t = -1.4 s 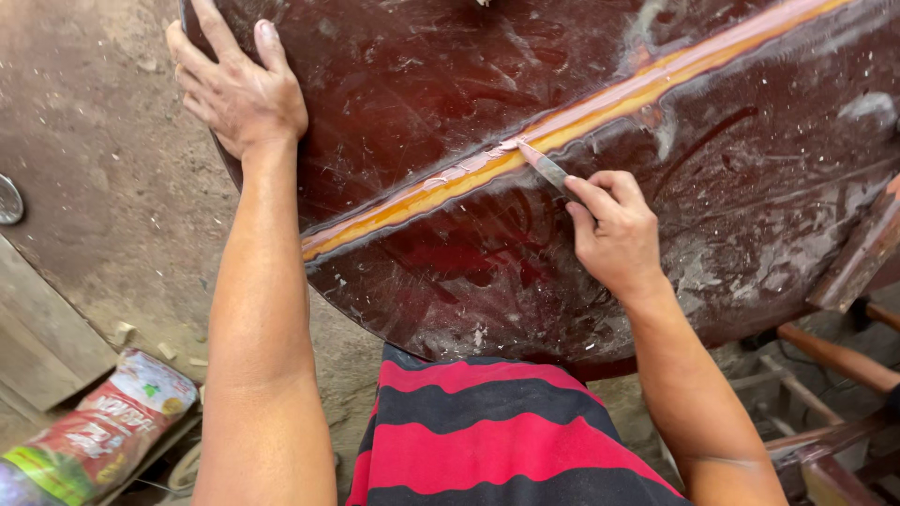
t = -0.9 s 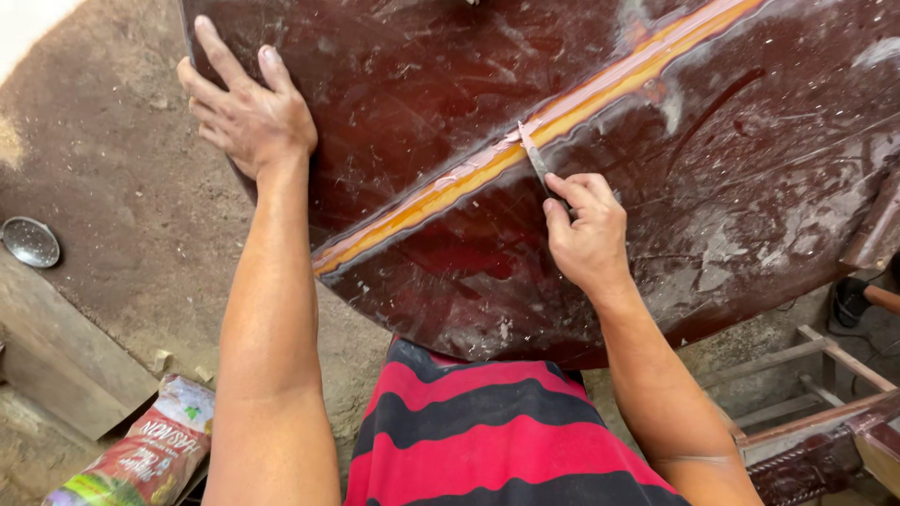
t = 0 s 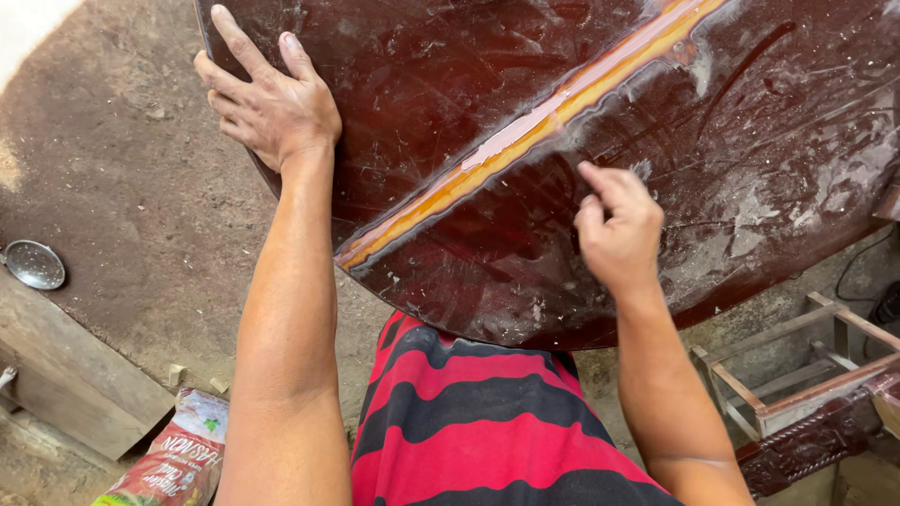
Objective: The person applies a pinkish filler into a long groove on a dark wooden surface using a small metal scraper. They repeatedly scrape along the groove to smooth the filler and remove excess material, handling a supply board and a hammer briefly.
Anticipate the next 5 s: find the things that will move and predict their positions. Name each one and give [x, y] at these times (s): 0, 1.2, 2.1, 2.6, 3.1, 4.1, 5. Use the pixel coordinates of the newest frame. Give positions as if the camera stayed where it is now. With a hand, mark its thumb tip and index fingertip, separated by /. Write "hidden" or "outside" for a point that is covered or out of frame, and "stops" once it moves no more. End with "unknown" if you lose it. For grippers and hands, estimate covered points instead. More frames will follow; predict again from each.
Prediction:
small metal scraper knife with dark handle: [572, 152] [502, 207] [593, 137] [540, 174] [509, 189] [510, 193] [455, 216]
left hand: [285, 40]/[212, 12] [287, 41]/[217, 10] [288, 40]/[217, 11] [289, 42]/[217, 11] [290, 44]/[218, 16] [289, 44]/[222, 30] [286, 40]/[220, 29]
right hand: [586, 194]/[578, 166] [539, 234]/[527, 208] [620, 171]/[611, 140] [566, 204]/[556, 176] [545, 225]/[529, 194] [534, 230]/[528, 200] [472, 256]/[467, 229]

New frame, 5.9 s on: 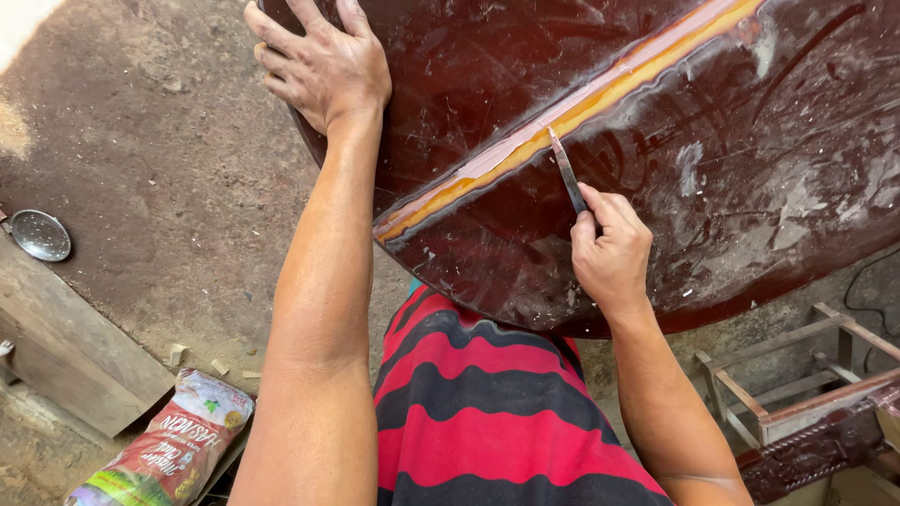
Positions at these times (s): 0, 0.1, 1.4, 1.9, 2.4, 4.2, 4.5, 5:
small metal scraper knife with dark handle: [565, 170] [560, 168] [524, 187] [497, 194] [487, 202] [478, 218] [498, 225] [527, 222]
left hand: outside outside outside outside outside/[285, 16] [341, 4]/[287, 12] outside outside
right hand: [584, 209]/[580, 184] [579, 211]/[576, 184] [549, 225]/[539, 196] [525, 233]/[513, 203] [511, 237]/[505, 213] [511, 259]/[498, 232] [541, 254]/[527, 238] [548, 252]/[547, 228]

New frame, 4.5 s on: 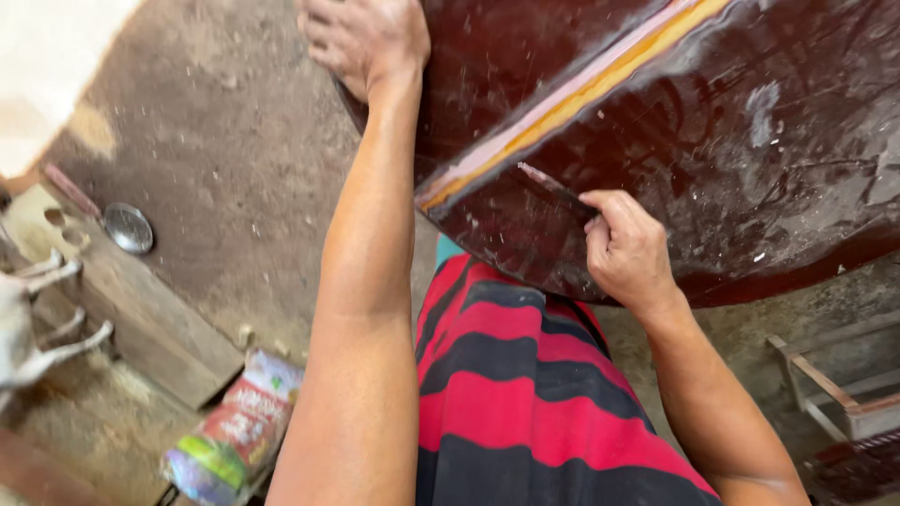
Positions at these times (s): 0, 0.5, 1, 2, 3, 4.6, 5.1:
small metal scraper knife with dark handle: [557, 190] [587, 186] [562, 196] [564, 192] [559, 179] [507, 204] [462, 235]
left hand: outside outside outside outside outside/[357, 3] [399, 15]/[368, 19] [404, 15]/[377, 23]
right hand: [604, 217]/[589, 200] [611, 216]/[609, 190] [585, 228]/[581, 202] [584, 228]/[582, 201] [588, 213]/[581, 184] [527, 245]/[527, 219] [471, 272]/[470, 247]

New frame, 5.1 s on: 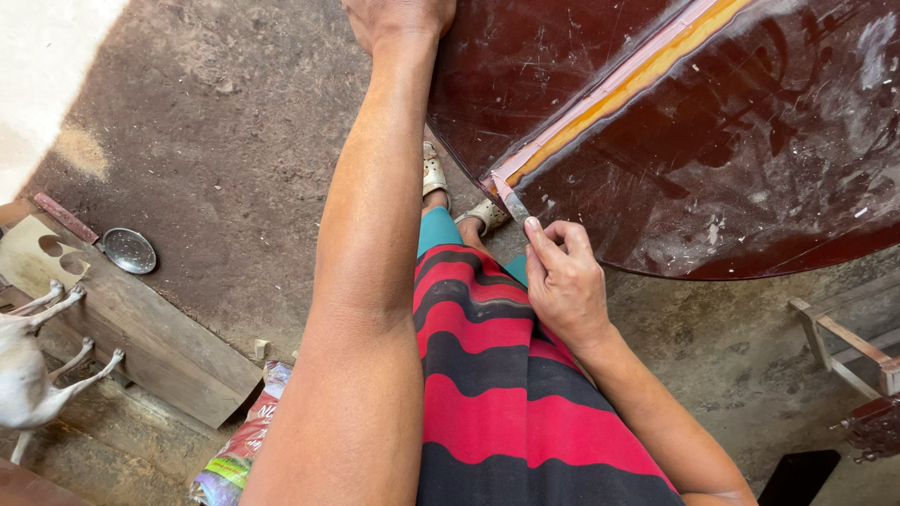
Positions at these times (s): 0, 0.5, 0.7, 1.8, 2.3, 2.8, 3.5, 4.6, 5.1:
small metal scraper knife with dark handle: [516, 208] [532, 207] [567, 183] [550, 181] [523, 210] [578, 173] [597, 180] [670, 78] [644, 85]
right hand: [528, 246]/[526, 220] [554, 245]/[552, 221] [593, 219]/[587, 196] [580, 220]/[571, 191] [557, 236]/[546, 210] [603, 212]/[596, 183] [614, 219]/[611, 191] [681, 119]/[682, 82] [673, 113]/[667, 73]

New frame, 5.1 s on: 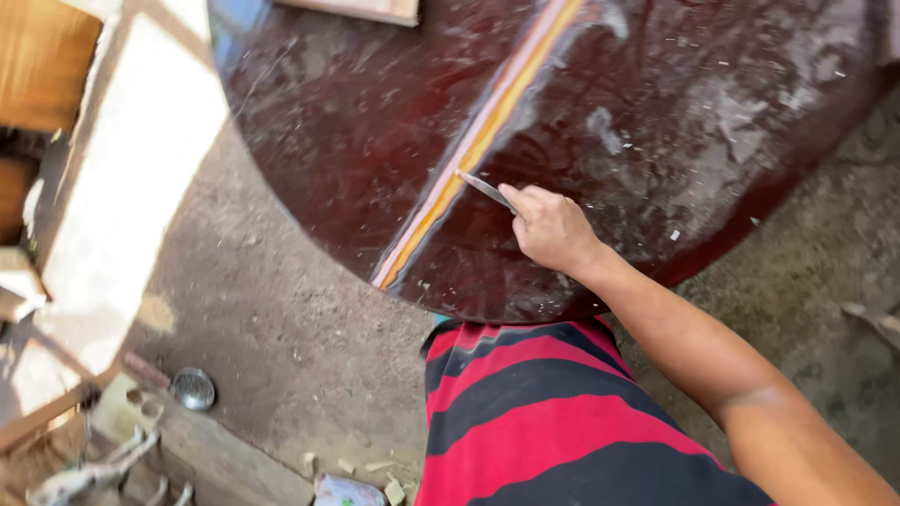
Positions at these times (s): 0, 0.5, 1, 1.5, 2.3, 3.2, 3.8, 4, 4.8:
small metal scraper knife with dark handle: [489, 191] [527, 128] [525, 174] [527, 184] [782, 81] outside outside outside outside
left hand: [325, 405]/[348, 365] [357, 385]/[366, 350] [365, 377]/[369, 346] [390, 368]/[390, 339] [746, 261]/[729, 224] [787, 36]/[757, 14] outside outside [384, 19]/[347, 51]
right hand: [520, 207]/[505, 179] [550, 154]/[542, 128] [554, 202]/[543, 174] [560, 210]/[546, 183] [840, 111]/[823, 79] outside outside outside outside

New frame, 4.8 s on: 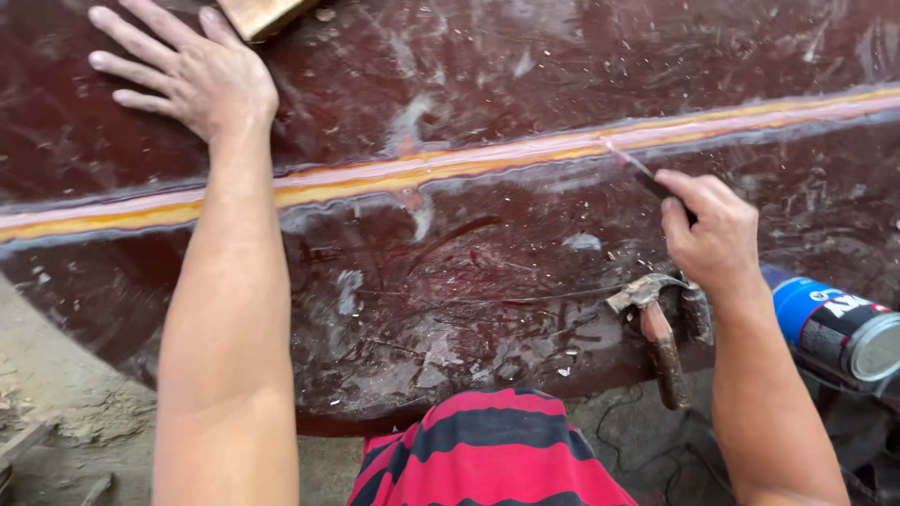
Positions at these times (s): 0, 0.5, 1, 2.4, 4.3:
small metal scraper knife with dark handle: [643, 173] [633, 137] [634, 134] [629, 168] hidden
left hand: [215, 16]/outside [190, 21]/[113, 4] [184, 27]/[117, 6] [175, 20]/[109, 1] outside
right hand: [668, 197]/[661, 179] [669, 145]/[659, 136] [671, 142]/[657, 129] [637, 209]/[644, 177] unknown

